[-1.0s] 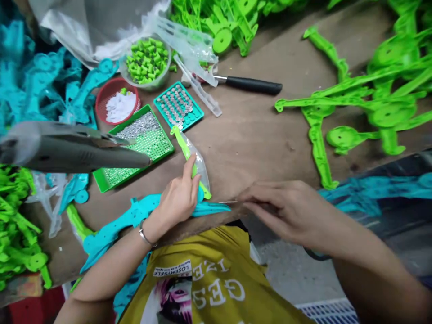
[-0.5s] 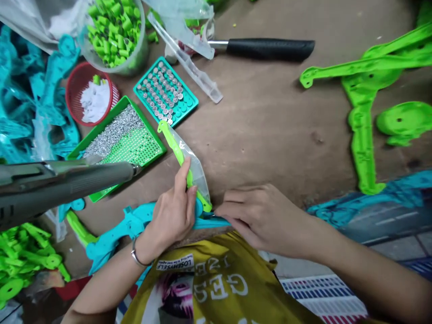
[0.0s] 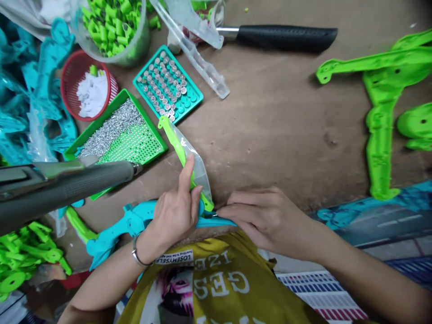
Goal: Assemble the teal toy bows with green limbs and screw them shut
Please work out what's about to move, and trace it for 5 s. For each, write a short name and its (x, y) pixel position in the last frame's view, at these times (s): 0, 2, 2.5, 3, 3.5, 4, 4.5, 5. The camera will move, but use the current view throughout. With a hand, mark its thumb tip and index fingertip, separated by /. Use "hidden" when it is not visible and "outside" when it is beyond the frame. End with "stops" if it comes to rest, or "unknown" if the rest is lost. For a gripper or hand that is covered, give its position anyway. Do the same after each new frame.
teal toy bow with green limbs: (136, 219) (137, 222) (147, 217) (146, 220) (152, 214) (140, 223) (146, 224) (145, 227)
small red-handled screwdriver: (217, 212) (223, 218) (222, 217) (156, 206) (120, 200) (124, 201) stops
left hand: (199, 189)/(188, 157) (209, 183)/(190, 148) (156, 232)/(145, 204) (89, 268)/(89, 256) (96, 260)/(106, 247) (90, 268)/(101, 254) (101, 270)/(112, 252) (92, 268)/(106, 256)
right hand: (232, 211)/(220, 215) (206, 239)/(225, 234) (205, 235)/(225, 229) unknown

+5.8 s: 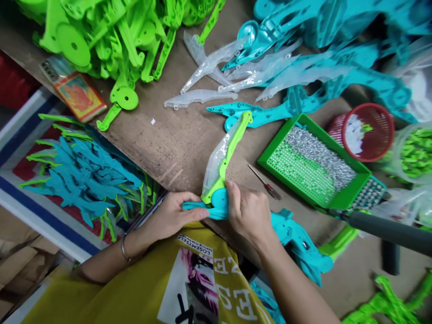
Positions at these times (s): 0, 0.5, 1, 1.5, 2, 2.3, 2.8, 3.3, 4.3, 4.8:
teal toy bow with green limbs: (279, 226) (275, 218) (277, 214) (268, 206) (275, 214) (275, 214) (275, 214) (275, 214) (280, 213) (275, 212)
left hand: (207, 211)/(205, 210) (196, 193)/(199, 194) (202, 188)/(202, 186) (206, 185)/(196, 178) (204, 186)/(196, 178) (202, 184)/(197, 177) (197, 194)/(190, 191) (183, 188)/(170, 194) (344, 264)/(339, 255) (332, 261)/(333, 257)
right hand: (228, 181)/(225, 198) (222, 171)/(224, 192) (230, 164)/(224, 176) (292, 198)/(281, 197) (410, 212)/(393, 208) (354, 141)/(333, 132) (315, 133)/(308, 135) (414, 218)/(426, 219) (394, 269)/(373, 250) (363, 286)/(357, 277)

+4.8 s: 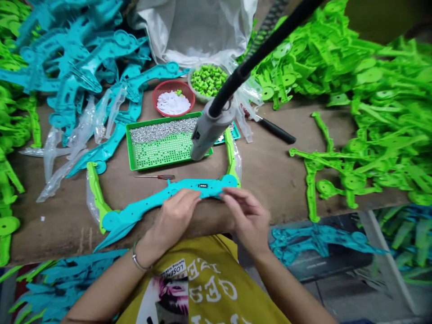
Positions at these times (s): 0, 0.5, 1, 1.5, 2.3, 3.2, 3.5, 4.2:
grey electric screwdriver: (211, 128) (211, 128) (211, 128) (211, 128) (207, 119) (218, 123) (245, 169) (227, 175)
left hand: (199, 200)/(204, 195) (202, 187)/(202, 187) (203, 189)/(205, 188) (196, 198)/(203, 187) (195, 202)/(204, 188) (195, 201)/(204, 187) (195, 202)/(205, 187) (199, 202)/(204, 188)
right hand: (227, 197)/(226, 192) (253, 183)/(250, 178) (246, 184)/(242, 178) (247, 182)/(247, 174) (172, 130)/(180, 123) (183, 131)/(189, 124) (201, 171)/(206, 163) (191, 187)/(198, 182)

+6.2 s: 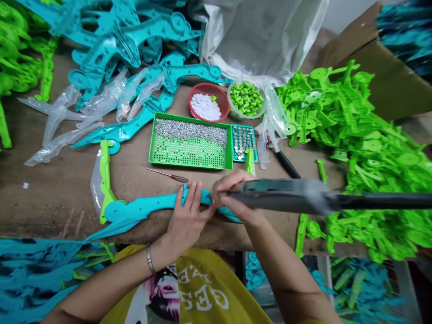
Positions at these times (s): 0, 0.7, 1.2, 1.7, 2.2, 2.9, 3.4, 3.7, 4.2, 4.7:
grey electric screwdriver: (278, 195) (270, 147) (348, 225) (314, 178) (294, 151) (320, 153) (372, 237) (341, 229) (341, 169) (284, 148)
right hand: (221, 197)/(226, 185) (227, 148)/(235, 144) (273, 204)/(282, 196) unknown

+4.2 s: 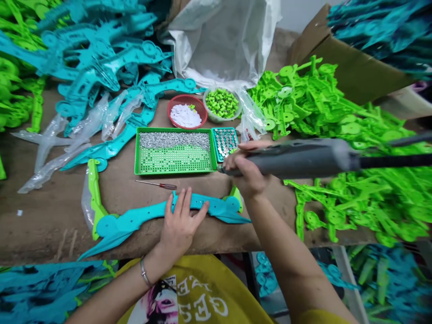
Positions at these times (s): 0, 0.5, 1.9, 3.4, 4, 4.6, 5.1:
grey electric screwdriver: (294, 159) (252, 146) (316, 231) (237, 151) (235, 150) (246, 182) (219, 194)
left hand: (194, 212)/(208, 202) (193, 212)/(208, 202) (192, 212)/(210, 202) (190, 225)/(172, 196) stops
right hand: (238, 159)/(243, 150) (217, 146)/(223, 143) (258, 225)/(262, 218) (202, 155)/(208, 149) (200, 155)/(205, 148) (197, 185)/(201, 173) (173, 202)/(176, 189)

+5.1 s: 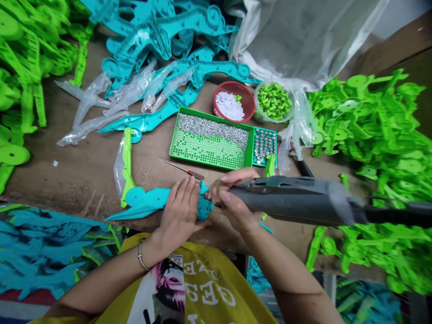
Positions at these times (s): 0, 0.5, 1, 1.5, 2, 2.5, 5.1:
grey electric screwdriver: (292, 200) (291, 172) (291, 152) (331, 164) (305, 258) (366, 233) (265, 129)
left hand: (213, 218)/(200, 182) (208, 213)/(198, 184) (210, 217)/(198, 183) (211, 218)/(198, 183) (211, 216)/(199, 184) (210, 215)/(200, 183) (148, 185)/(132, 172)

